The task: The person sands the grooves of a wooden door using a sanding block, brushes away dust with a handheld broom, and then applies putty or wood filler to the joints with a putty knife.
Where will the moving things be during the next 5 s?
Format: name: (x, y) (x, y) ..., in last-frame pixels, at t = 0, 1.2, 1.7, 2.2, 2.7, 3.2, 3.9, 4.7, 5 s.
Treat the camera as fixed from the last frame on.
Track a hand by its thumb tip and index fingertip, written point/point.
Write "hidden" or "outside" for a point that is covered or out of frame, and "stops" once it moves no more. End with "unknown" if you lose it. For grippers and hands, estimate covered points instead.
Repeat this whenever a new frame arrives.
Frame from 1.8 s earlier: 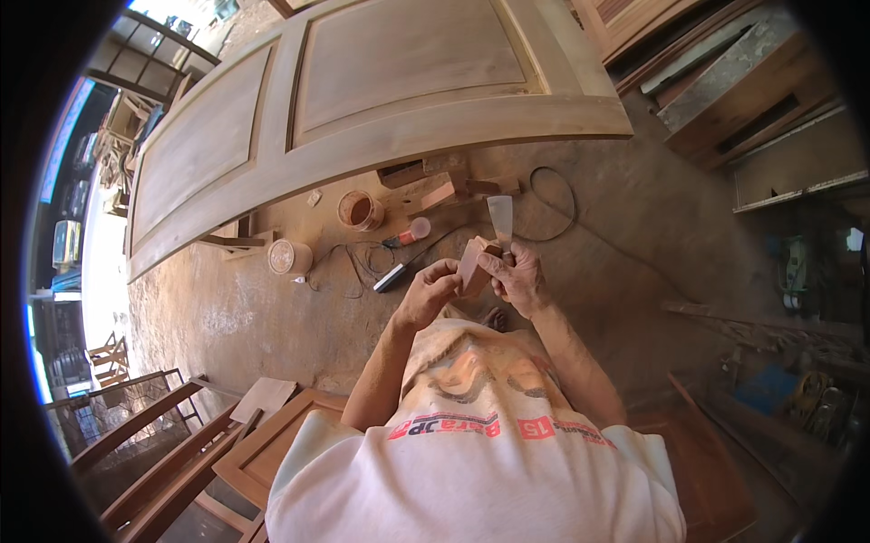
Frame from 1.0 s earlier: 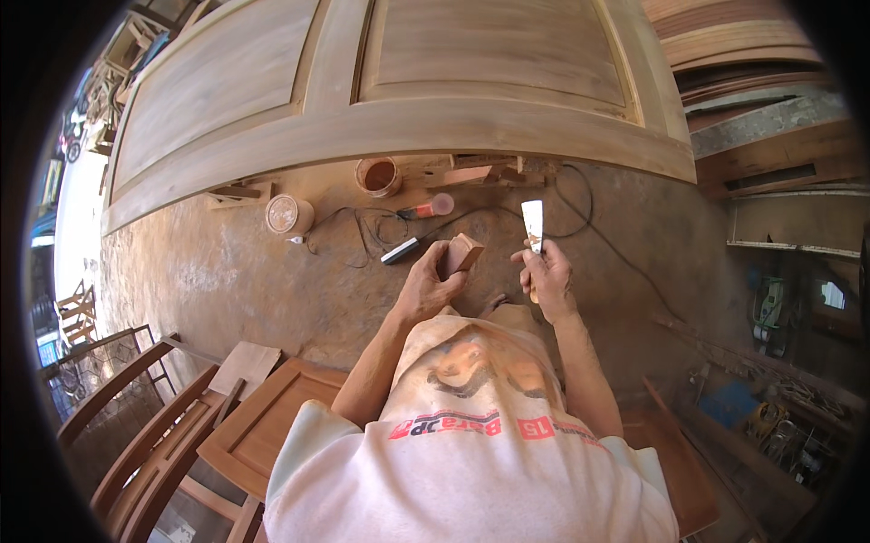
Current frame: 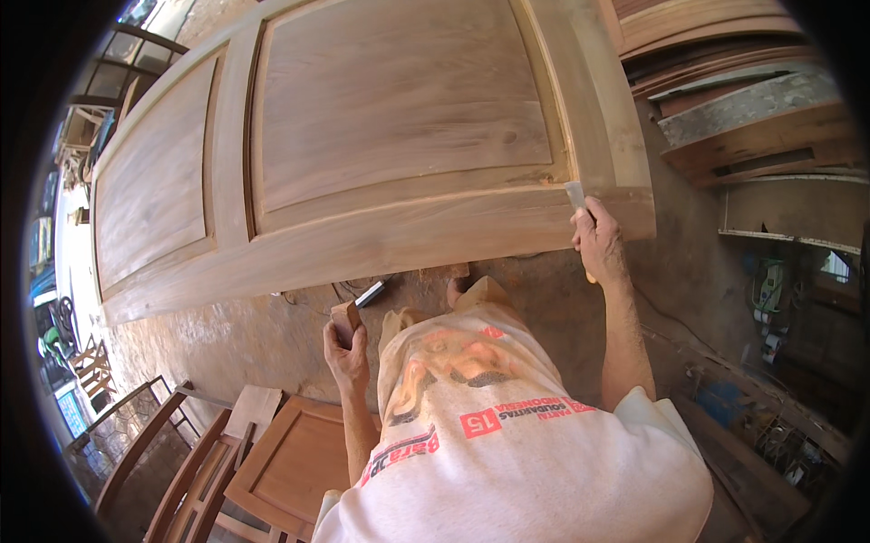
wooden sanding block with sandpaper: (345, 322) (327, 318) (361, 320) (352, 315) (366, 317) (353, 332) (363, 329) (411, 386) (407, 367)
putty knife with wooden handle: (582, 217) (592, 131) (585, 153) (589, 137) (573, 132) (584, 138) (581, 154) (567, 157) (579, 177)
left hand: (361, 328)/(348, 322) (339, 321)/(329, 318) (373, 323)/(363, 322) (365, 318)/(355, 317) (379, 323)/(370, 319) (363, 334)/(354, 333) (374, 331)/(366, 330) (421, 385)/(416, 387) (419, 367)/(414, 369)
right hand: (577, 211)/(573, 213) (595, 131)/(596, 123) (598, 152)/(600, 149) (593, 140)/(600, 135) (594, 136)/(594, 136) (600, 145)/(604, 141) (584, 153)/(597, 152) (572, 156)/(574, 158) (586, 177)/(586, 176)

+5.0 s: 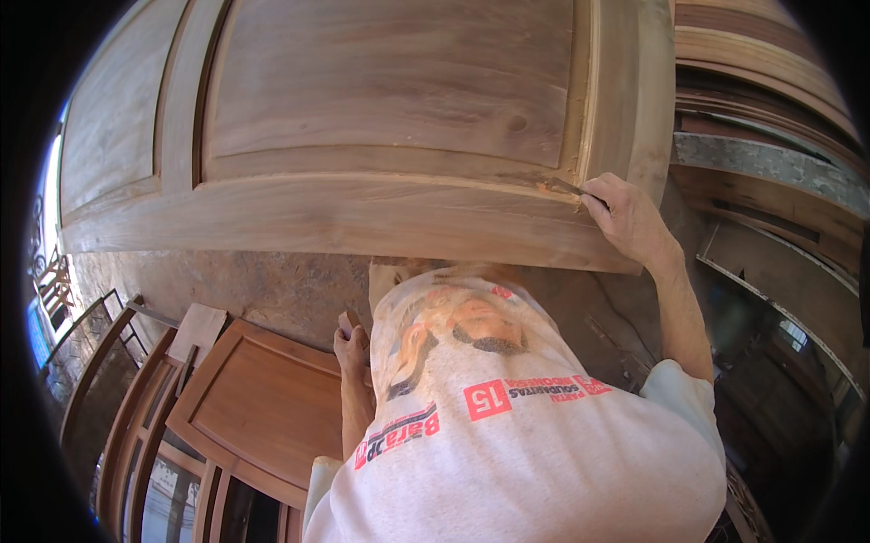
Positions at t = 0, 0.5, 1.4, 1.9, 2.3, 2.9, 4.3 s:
wooden sanding block with sandpaper: (348, 324) (348, 310) (357, 305) (359, 313) (376, 325) (387, 348) (520, 367)
putty knife with wooden handle: (582, 193) (576, 191) (543, 185) (565, 188) (560, 177) (595, 200) (569, 156)
left hand: (360, 327)/(354, 326) (358, 312)/(352, 311) (368, 307)/(361, 306) (369, 314)/(366, 313) (387, 324)/(381, 324) (399, 346)/(396, 346) (523, 363)/(517, 364)
right hand: (590, 197)/(589, 194) (585, 197)/(596, 200) (564, 195)/(569, 194) (584, 198)/(595, 197) (573, 182)/(569, 169) (605, 180)/(583, 137) (554, 173)/(536, 174)

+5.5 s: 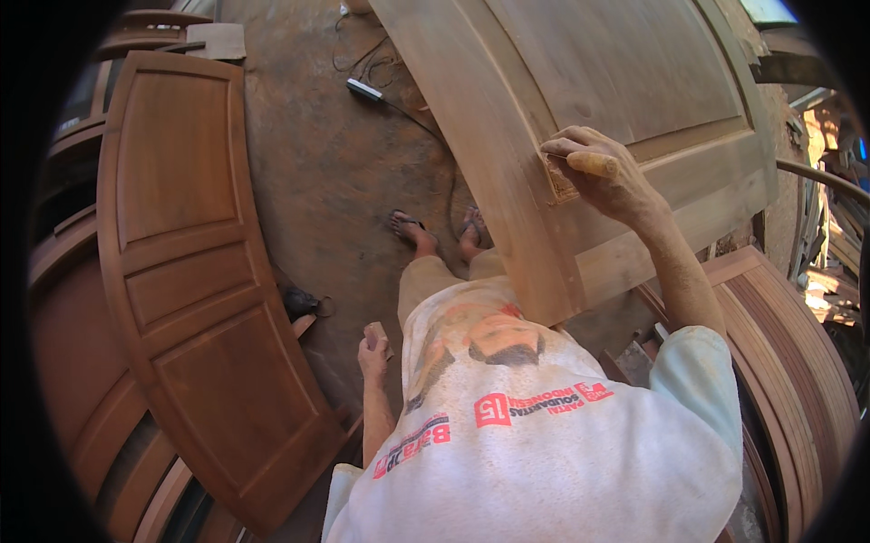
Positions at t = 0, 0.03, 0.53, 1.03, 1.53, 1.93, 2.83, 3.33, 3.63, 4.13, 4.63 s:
wooden sanding block with sandpaper: (377, 338) (377, 337) (377, 334) (373, 288) (531, 216) (533, 242) (531, 241) (515, 253) (432, 256) (340, 225) (308, 200)
putty knife with wooden handle: (579, 160) (579, 158) (570, 172) (618, 152) (630, 212) (573, 100) (544, 97) (565, 112) (551, 167) (560, 179) (481, 292)
left hand: (384, 337)/(378, 336) (384, 337)/(377, 336) (384, 334)/(378, 332) (386, 297)/(375, 287) (510, 234)/(511, 207) (514, 259)/(512, 232) (522, 258)/(517, 236) (504, 270)/(504, 246) (438, 275)/(434, 239) (347, 241)/(339, 224) (319, 215)/(312, 201)
right hand: (558, 160)/(550, 150) (560, 160)/(552, 150) (566, 169)/(550, 154) (582, 174)/(583, 172) (602, 209)/(600, 203) (542, 99)/(538, 94) (534, 111)/(546, 115) (548, 120)/(543, 115) (539, 165)/(524, 141) (547, 180)/(530, 151) (481, 284)/(476, 252)

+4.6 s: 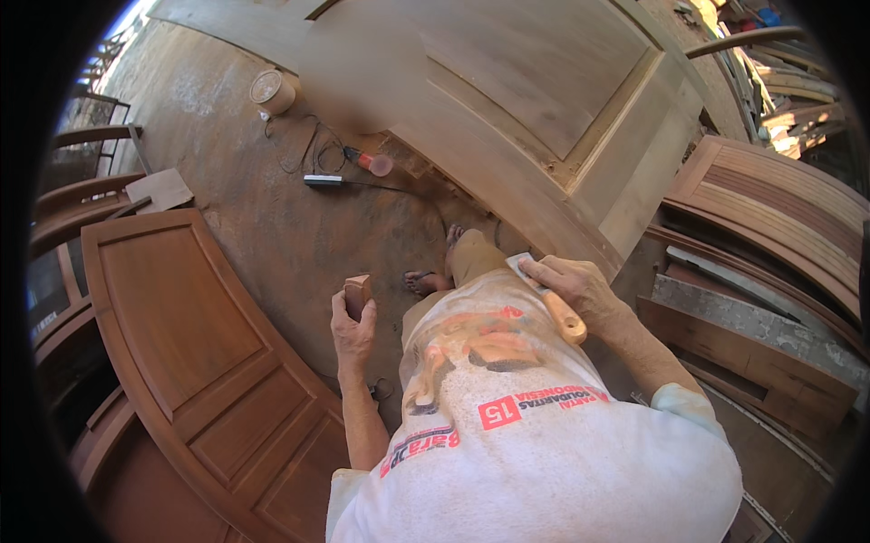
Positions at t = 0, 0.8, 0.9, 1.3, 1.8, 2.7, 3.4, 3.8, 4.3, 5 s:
wooden sanding block with sandpaper: (356, 295) (341, 161) (349, 144) (366, 93) (363, 58) (365, 56) (349, 55) stops
putty knife with wooden handle: (546, 293) (519, 218) (515, 220) (471, 178) (557, 213) (481, 190) (261, 84) (209, 115) (200, 33) (177, 29)
left hand: (369, 304)/(355, 295) (352, 177)/(341, 162) (357, 160)/(348, 142) (372, 106)/(370, 88) (368, 68)/(363, 46) (359, 91)/(341, 60) (197, 222)/(197, 216) (194, 228)/(198, 228) (189, 265)/(194, 269) (134, 199)/(138, 202)
right hand: (542, 287)/(527, 266) (517, 245)/(533, 213) (513, 249)/(531, 219) (480, 213)/(481, 191) (573, 241)/(566, 228) (482, 207)/(484, 193) (251, 97)/(267, 88) (205, 119)/(216, 114) (190, 44)/(201, 41) (173, 32)/(175, 36)

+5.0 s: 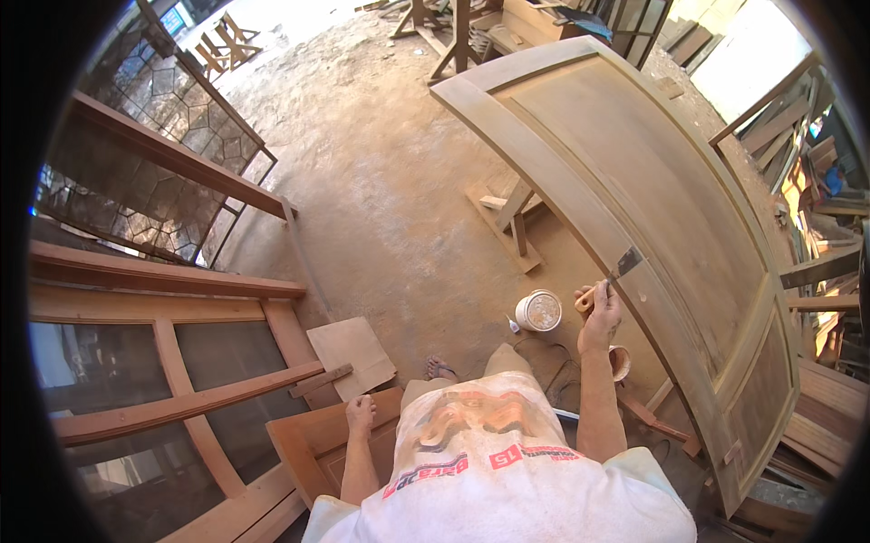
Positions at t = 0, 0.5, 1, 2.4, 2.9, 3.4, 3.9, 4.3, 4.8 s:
putty knife with wooden handle: (608, 281) (513, 175) (477, 100) (515, 80) (516, 62) (502, 55) (464, 34) (478, 47) (495, 65)
blue broom head with black bristles: (585, 24) (585, 24) (585, 24) (585, 24) (587, 36) (594, 17) (521, 27) (386, 50) (422, 75)
left hand: (367, 394)/(369, 397) (346, 304)/(348, 310) (328, 252)/(325, 258) (539, 22)/(537, 24) (552, 29)/(559, 25) (585, 0)/(590, 6) outside (444, 36)/(423, 52) (455, 107)/(435, 125)
right hand: (602, 282)/(593, 283) (513, 180)/(507, 186) (480, 102)/(478, 111) (505, 73)/(504, 83) (508, 54)/(504, 63) (490, 48)/(492, 57) (444, 36)/(458, 42) (345, 82)/(367, 98) (399, 101)/(422, 109)

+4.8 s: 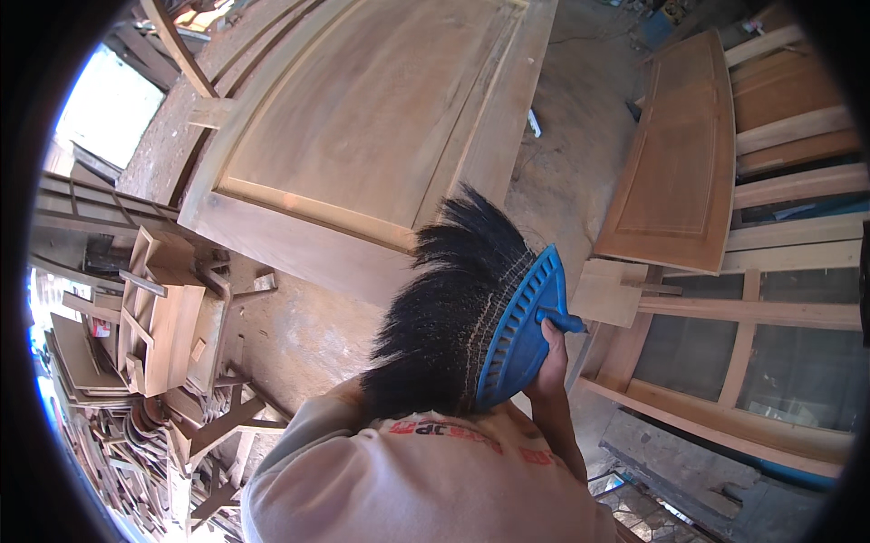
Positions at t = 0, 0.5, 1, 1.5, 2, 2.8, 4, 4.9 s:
putty knife with wooden handle: (363, 276) (374, 243) (461, 240) (497, 268) (543, 284) (573, 309) (550, 370) (580, 359)
blue broom head with black bristles: (496, 326) (582, 153) (521, 135) (573, 36) (510, 27) (475, 49) (369, 119) (455, 50)
left hand: (478, 277)/(509, 286) (376, 232)/(394, 225) (465, 230)/(469, 226) (505, 264)/(507, 271) (551, 273)/(554, 282) (580, 301)/(584, 304) (553, 361)/(555, 359) (579, 353)/(583, 351)
right hand: (552, 319)/(525, 299) (632, 159)/(621, 144) (553, 105)/(540, 112) (609, 22)/(599, 26) (528, 14)/(526, 20) (488, 35)/(490, 40) (421, 103)/(416, 110) (495, 59)/(487, 57)

